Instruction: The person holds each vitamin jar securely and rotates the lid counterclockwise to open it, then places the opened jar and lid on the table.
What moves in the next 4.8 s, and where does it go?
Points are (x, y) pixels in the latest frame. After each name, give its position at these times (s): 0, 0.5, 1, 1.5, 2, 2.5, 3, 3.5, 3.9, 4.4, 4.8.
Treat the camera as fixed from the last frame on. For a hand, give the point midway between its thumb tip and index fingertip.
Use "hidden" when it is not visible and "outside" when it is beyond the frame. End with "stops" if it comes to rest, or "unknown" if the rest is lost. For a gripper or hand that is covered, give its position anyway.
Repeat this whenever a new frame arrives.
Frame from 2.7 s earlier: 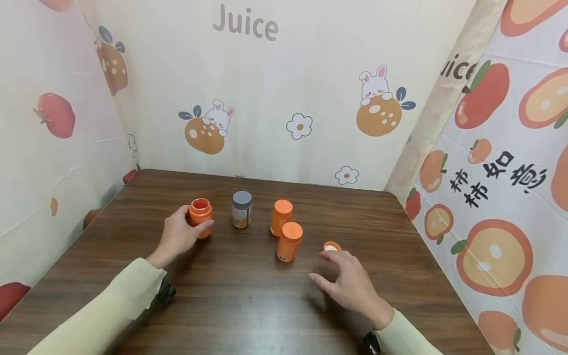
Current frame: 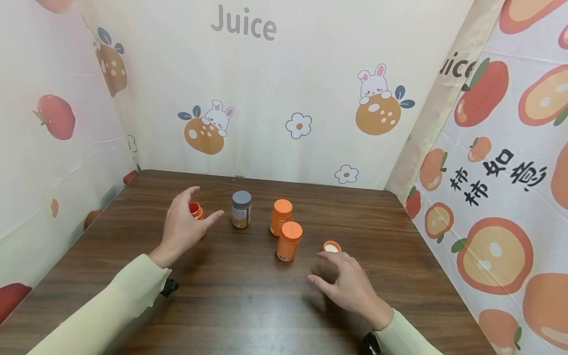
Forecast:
left hand: (208, 200) (223, 205) (234, 210) (236, 210) (237, 209) (238, 209) (239, 208) (239, 207) (241, 207) stops
right hand: (313, 268) (310, 271) (306, 278) (304, 283) (302, 286) (298, 289) (291, 289) stops

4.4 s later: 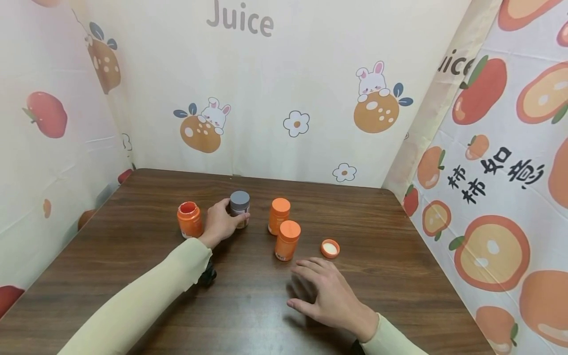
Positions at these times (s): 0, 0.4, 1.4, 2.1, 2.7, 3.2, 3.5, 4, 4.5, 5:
gray vitamin jar with gray lid: (239, 209) (240, 211) (242, 219) (243, 226) (247, 237) (249, 245) (249, 249) (254, 256) (261, 265) (268, 272)
left hand: (240, 207) (240, 209) (243, 217) (244, 225) (250, 237) (252, 247) (253, 252) (258, 260) (264, 270) (271, 278)

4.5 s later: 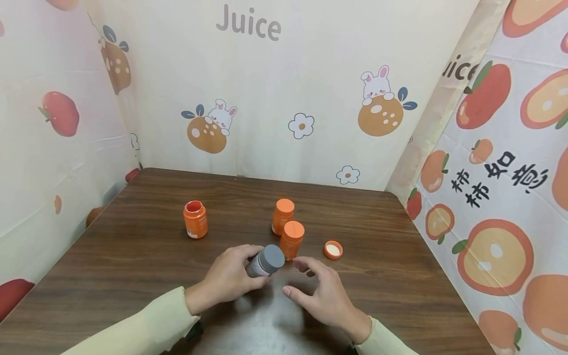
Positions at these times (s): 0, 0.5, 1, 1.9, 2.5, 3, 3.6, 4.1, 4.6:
gray vitamin jar with gray lid: (265, 263) (272, 270) (278, 276) (279, 280) stops
left hand: (268, 269) (275, 277) (280, 284) (279, 288) (281, 290) (281, 293) stops

